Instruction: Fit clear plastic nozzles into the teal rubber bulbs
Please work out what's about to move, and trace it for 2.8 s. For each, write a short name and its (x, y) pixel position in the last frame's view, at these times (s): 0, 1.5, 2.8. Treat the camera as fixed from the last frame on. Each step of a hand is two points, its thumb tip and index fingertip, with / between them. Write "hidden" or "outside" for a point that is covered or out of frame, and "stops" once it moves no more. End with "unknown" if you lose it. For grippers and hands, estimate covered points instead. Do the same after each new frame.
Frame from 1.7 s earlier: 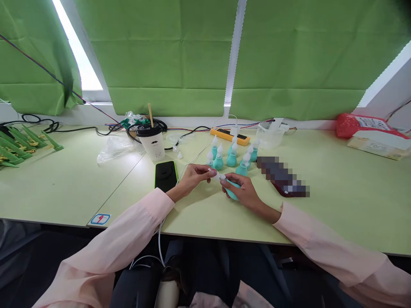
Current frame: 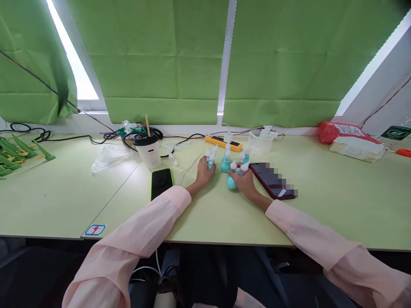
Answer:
left hand: (213, 165)/(211, 161) (222, 162)/(216, 152) (220, 174)/(222, 167)
right hand: (228, 171)/(231, 168) (224, 158)/(227, 150) (224, 172)/(224, 163)

